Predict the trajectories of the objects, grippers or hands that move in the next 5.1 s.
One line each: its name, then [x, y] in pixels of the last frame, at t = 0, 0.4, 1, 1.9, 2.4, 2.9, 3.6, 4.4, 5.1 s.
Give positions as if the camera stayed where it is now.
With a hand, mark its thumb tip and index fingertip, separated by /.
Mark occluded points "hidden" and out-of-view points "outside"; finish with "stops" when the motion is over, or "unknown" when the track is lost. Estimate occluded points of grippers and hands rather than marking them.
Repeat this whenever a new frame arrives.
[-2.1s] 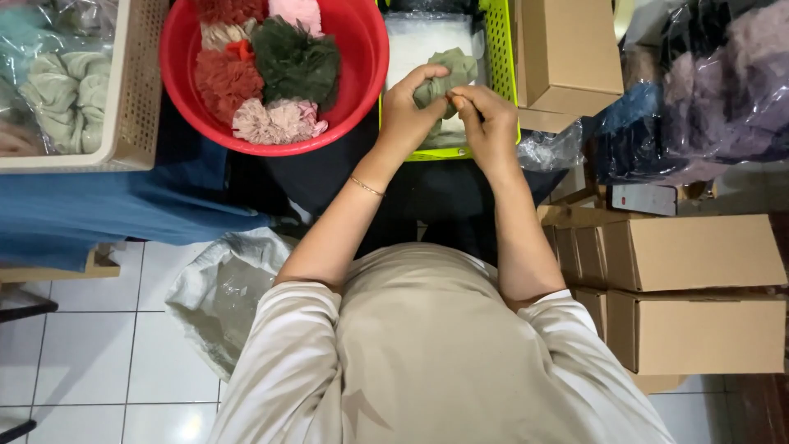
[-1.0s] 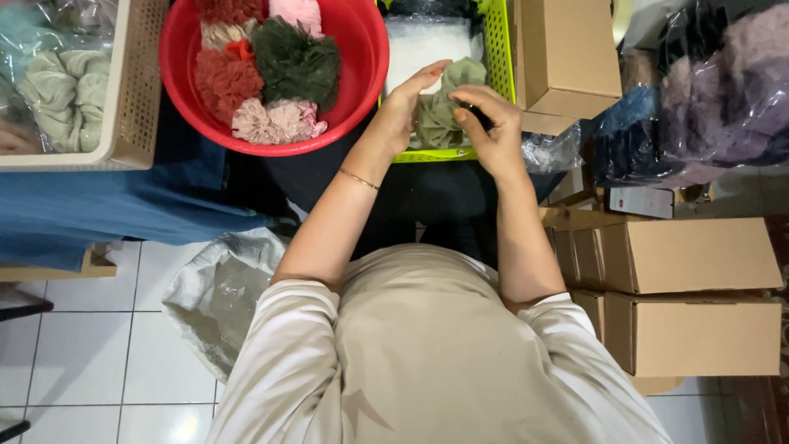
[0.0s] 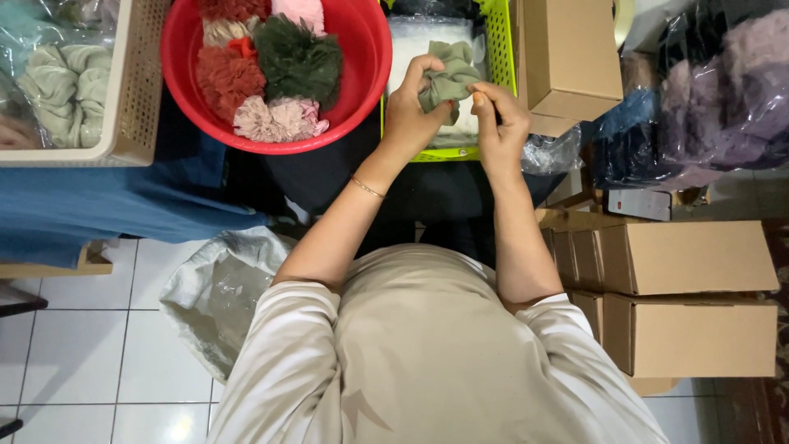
left hand: [450, 104]/[443, 72] [449, 106]/[452, 91] [441, 107]/[441, 93] [442, 103]/[440, 82] [440, 108]/[452, 79] [440, 109]/[450, 84] [439, 90]/[442, 90] [437, 95]/[434, 78] [428, 91]/[441, 58]
right hand: [479, 94]/[469, 88] [473, 98]/[469, 83] [462, 102]/[457, 89] [471, 100]/[465, 87] [469, 96]/[464, 75] [468, 98]/[459, 93] [469, 102]/[460, 90] [471, 101]/[465, 86] [459, 111]/[448, 100]

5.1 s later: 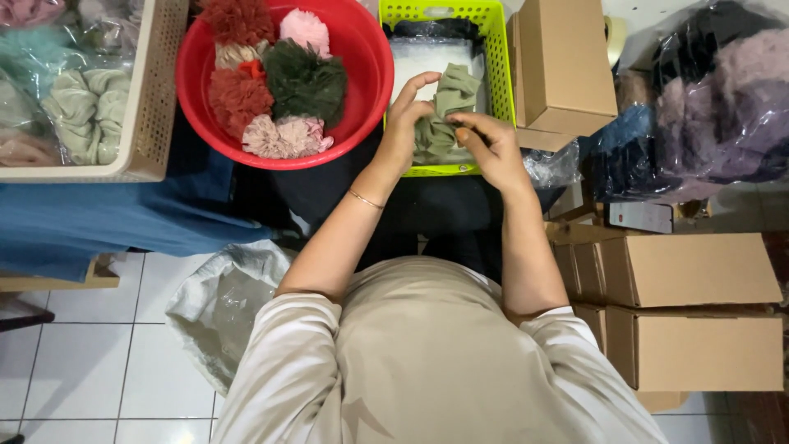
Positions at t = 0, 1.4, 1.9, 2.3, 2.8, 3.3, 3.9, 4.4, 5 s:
left hand: [429, 109]/[441, 79] [437, 120]/[437, 78] [448, 115]/[437, 82] [445, 119]/[442, 81] [443, 104]/[441, 80] [444, 98]/[440, 77] [444, 115]/[435, 75] [449, 123]/[445, 86] [429, 108]/[439, 72]
right hand: [459, 128]/[449, 118] [474, 116]/[463, 101] [472, 114]/[461, 108] [462, 122]/[451, 109] [473, 119]/[461, 109] [457, 129]/[448, 118] [478, 114]/[473, 101] [479, 114]/[474, 107] [463, 126]/[455, 117]

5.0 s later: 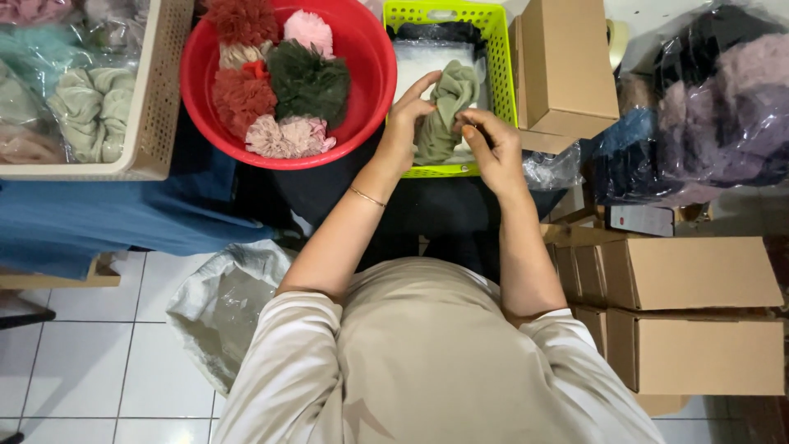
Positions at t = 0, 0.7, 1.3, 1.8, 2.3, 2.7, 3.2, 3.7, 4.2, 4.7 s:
left hand: [432, 108]/[442, 73] [441, 111]/[434, 77] [444, 120]/[433, 73] [442, 122]/[437, 77] [444, 125]/[438, 69] [441, 98]/[436, 74] [441, 118]/[438, 74] [437, 93]/[437, 80] [435, 114]/[439, 82] [437, 110]/[438, 75]
right hand: [466, 127]/[458, 118] [470, 123]/[462, 118] [459, 128]/[454, 113] [476, 121]/[471, 107] [472, 123]/[464, 109] [466, 127]/[456, 115] [472, 124]/[461, 126] [453, 139]/[446, 126] [473, 126]/[465, 117] [456, 134]/[447, 126]

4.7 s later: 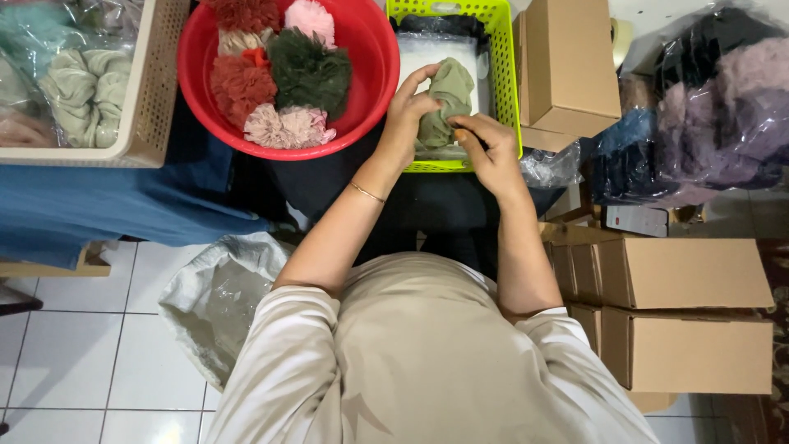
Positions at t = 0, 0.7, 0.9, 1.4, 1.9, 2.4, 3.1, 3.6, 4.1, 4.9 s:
sage green scrunchie: [446, 100] [447, 102] [445, 103] [446, 106] [446, 104] [452, 107] [447, 101] [452, 103] [455, 69] [458, 50]
left hand: [440, 104]/[441, 69] [444, 110]/[444, 72] [438, 111]/[441, 72] [439, 113]/[441, 74] [442, 108]/[440, 72] [450, 118]/[454, 75] [446, 113]/[449, 72] [437, 117]/[454, 80] [439, 72]/[447, 39] [443, 53]/[454, 28]
right hand: [459, 129]/[449, 121] [474, 118]/[463, 115] [470, 119]/[465, 107] [477, 118]/[466, 118] [472, 123]/[463, 110] [483, 119]/[474, 104] [481, 124]/[475, 107] [470, 118]/[469, 102] [513, 47]/[495, 43] [484, 40]/[474, 34]

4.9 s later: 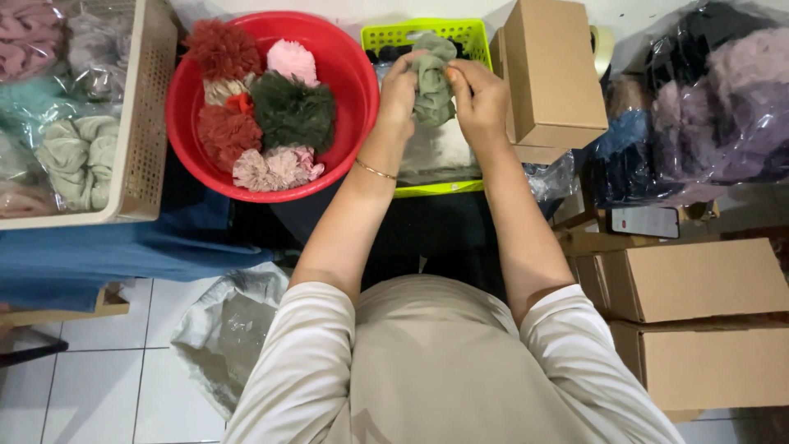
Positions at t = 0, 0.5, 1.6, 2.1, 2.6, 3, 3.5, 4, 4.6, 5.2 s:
left hand: [421, 80]/[429, 55] [426, 91]/[431, 59] [430, 76]/[441, 55] [429, 72]/[441, 63] [425, 70]/[434, 59] [424, 72]/[436, 60] [424, 72]/[436, 58] [426, 75]/[436, 60] [432, 68]/[424, 80] [435, 82]/[443, 60]

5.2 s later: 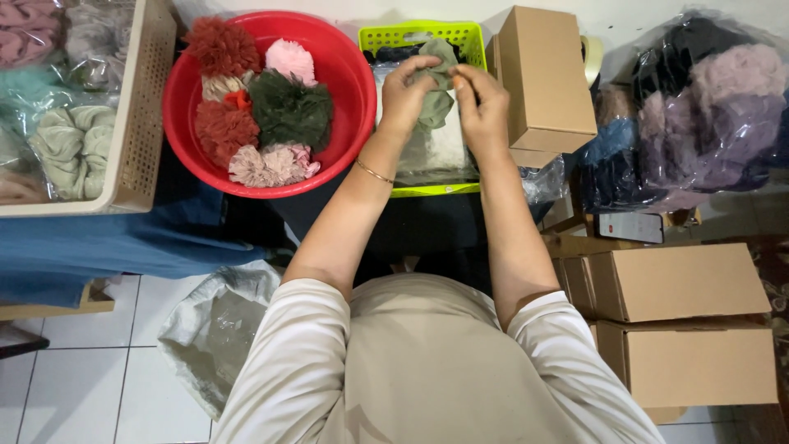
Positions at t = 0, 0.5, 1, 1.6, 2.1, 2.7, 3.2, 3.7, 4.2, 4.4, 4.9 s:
left hand: [434, 83]/[442, 63] [424, 83]/[436, 57] [426, 91]/[440, 63] [426, 92]/[438, 63] [429, 96]/[437, 74] [436, 88]/[437, 77] [432, 95]/[431, 50] [432, 80]/[444, 55] [437, 86]/[439, 63] [437, 85]/[439, 62] [431, 84]/[436, 57]

